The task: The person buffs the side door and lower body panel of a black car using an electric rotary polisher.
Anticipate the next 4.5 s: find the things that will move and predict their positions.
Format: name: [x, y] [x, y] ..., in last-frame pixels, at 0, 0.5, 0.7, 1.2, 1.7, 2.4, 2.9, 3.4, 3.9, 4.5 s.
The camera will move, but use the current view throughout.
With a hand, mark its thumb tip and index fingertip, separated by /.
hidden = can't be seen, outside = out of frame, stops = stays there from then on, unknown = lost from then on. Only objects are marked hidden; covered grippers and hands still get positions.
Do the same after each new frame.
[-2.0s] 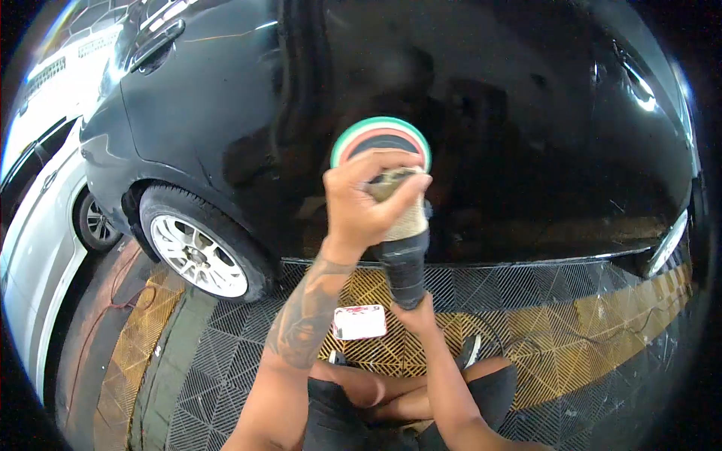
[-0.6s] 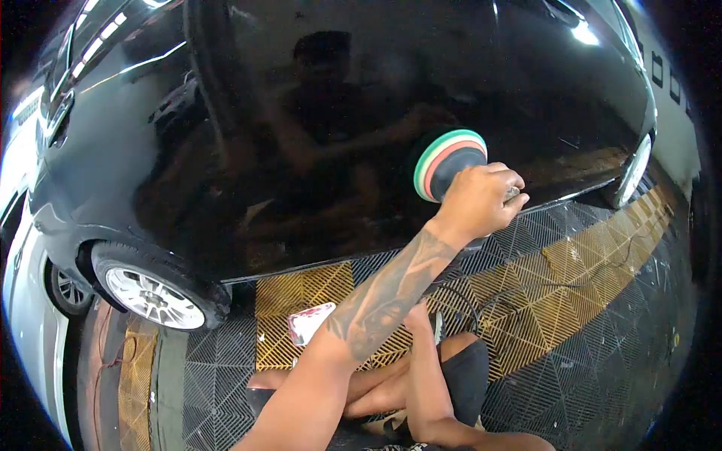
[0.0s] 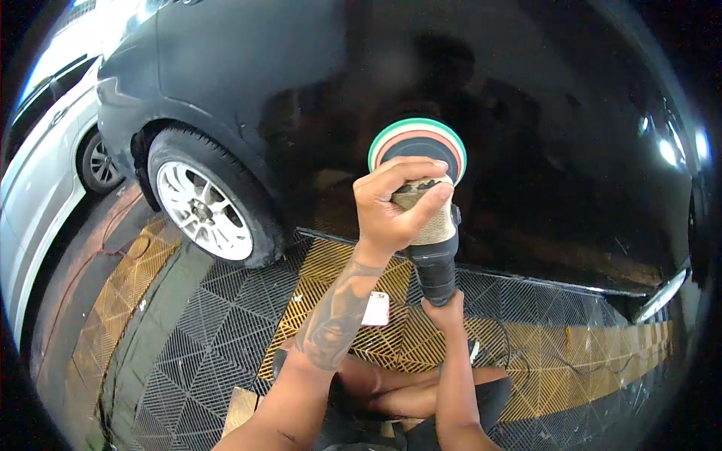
electric rotary polisher with green pad: [428, 216] [322, 230] [308, 231] [291, 224] [316, 204] [459, 210] [284, 186] [496, 220] [580, 235] [359, 192]
left hand: [445, 189]/[439, 170] [260, 203]/[264, 190] [238, 207]/[243, 195] [220, 200]/[226, 190] [262, 157]/[266, 145] [494, 177]/[490, 155] [235, 129]/[245, 119] [560, 194]/[558, 178] [609, 268]/[615, 225] [394, 246]/[390, 209]
right hand: [423, 299]/[436, 287] [414, 296]/[418, 274] [416, 293]/[417, 268] [398, 284]/[398, 261] [383, 290]/[392, 274] [429, 306]/[446, 295] [346, 280]/[357, 261] [440, 306]/[453, 295] [478, 310]/[493, 297] [378, 292]/[387, 281]

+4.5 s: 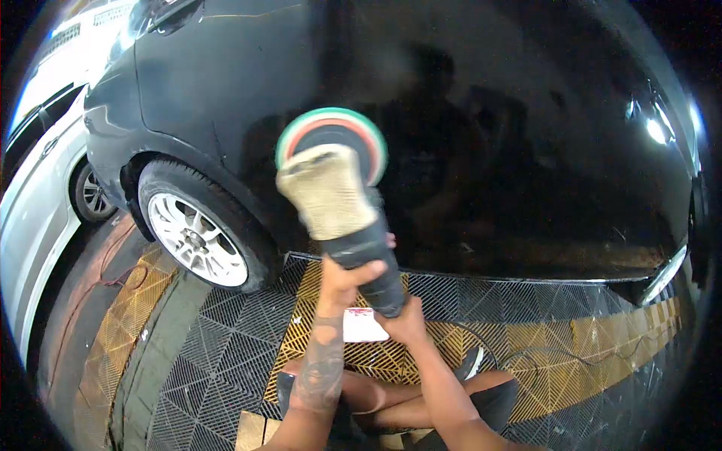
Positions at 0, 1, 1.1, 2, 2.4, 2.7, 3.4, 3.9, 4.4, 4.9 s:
electric rotary polisher with green pad: [344, 214] [519, 281] [533, 279] [551, 262] [527, 269] [506, 286] [399, 232] [523, 251] [467, 265] [326, 268]
left hand: [381, 268]/[376, 230] [518, 320]/[511, 292] [532, 317]/[524, 288] [552, 306]/[547, 281] [532, 311]/[526, 285] [506, 324]/[500, 297] [438, 299]/[431, 257] [532, 303]/[525, 272] [475, 319]/[468, 285] [369, 306]/[361, 272]
right hand: [373, 311]/[382, 299] [424, 329]/[433, 312] [437, 325]/[444, 309] [457, 319]/[468, 303] [431, 319]/[440, 307] [410, 330]/[419, 318] [396, 341]/[396, 311] [455, 324]/[453, 312] [411, 340]/[419, 315] [366, 338]/[386, 286]

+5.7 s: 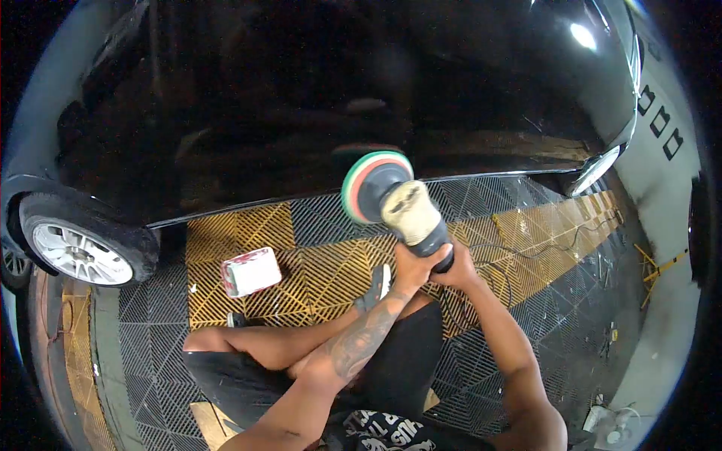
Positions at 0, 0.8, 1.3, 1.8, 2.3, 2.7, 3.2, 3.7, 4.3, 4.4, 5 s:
electric rotary polisher with green pad: [404, 211] [447, 210] [347, 231] [372, 219] [414, 212] [297, 234] [382, 215] [404, 213] [223, 251] [211, 256] [277, 233]
left hand: [447, 249]/[431, 225] [469, 250]/[456, 227] [394, 258]/[372, 231] [421, 255]/[404, 231] [449, 255]/[434, 230] [361, 258]/[345, 231] [427, 253]/[410, 227] [438, 255]/[421, 224] [275, 261]/[261, 233] [260, 262]/[249, 233] [329, 265]/[314, 233]
right hand: [429, 275]/[436, 230] [439, 271]/[446, 240] [384, 271]/[382, 227] [407, 278]/[412, 232] [424, 274]/[431, 241] [362, 276]/[351, 225] [411, 274]/[417, 230] [416, 273]/[423, 237] [292, 271]/[265, 228] [282, 270]/[253, 228] [332, 277]/[322, 231]

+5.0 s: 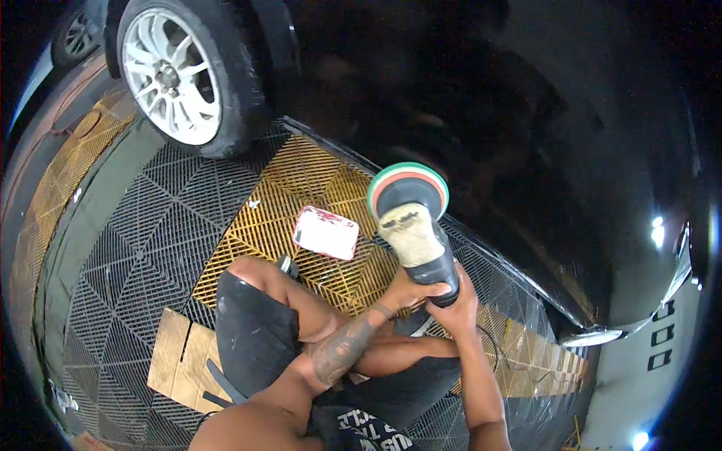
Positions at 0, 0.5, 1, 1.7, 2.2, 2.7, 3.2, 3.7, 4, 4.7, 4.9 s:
electric rotary polisher with green pad: [413, 231] [294, 182] [287, 162] [280, 142] [278, 146] [286, 152] [435, 238] [492, 273] [420, 227] [380, 209] [451, 243]
left hand: [444, 289]/[441, 254] [331, 211]/[339, 187] [328, 202]/[333, 175] [326, 186]/[330, 154] [315, 186]/[328, 155] [330, 194]/[339, 164] [468, 293]/[461, 262] [500, 319]/[500, 291] [454, 282]/[443, 245] [426, 264]/[418, 229] [471, 299]/[466, 262]
right hand: [431, 298]/[454, 259] [356, 246]/[359, 186] [347, 238]/[352, 173] [340, 225]/[349, 154] [340, 232]/[346, 157] [350, 234]/[358, 167] [445, 304]/[472, 263] [463, 321]/[483, 299] [426, 291]/[454, 249] [413, 271]/[437, 229] [439, 301]/[469, 266]

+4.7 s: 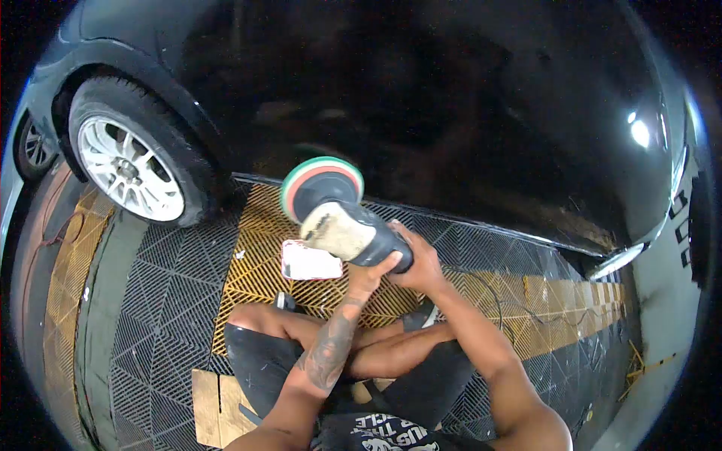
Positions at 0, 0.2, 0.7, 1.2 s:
electric rotary polisher with green pad: [338, 223] [420, 229] [364, 213] [271, 199]
left hand: [397, 258]/[382, 229] [455, 276]/[440, 242] [400, 253]/[381, 225] [299, 230]/[315, 200]
right hand: [391, 269]/[397, 223] [430, 287]/[447, 244] [386, 271]/[403, 233] [335, 257]/[336, 207]

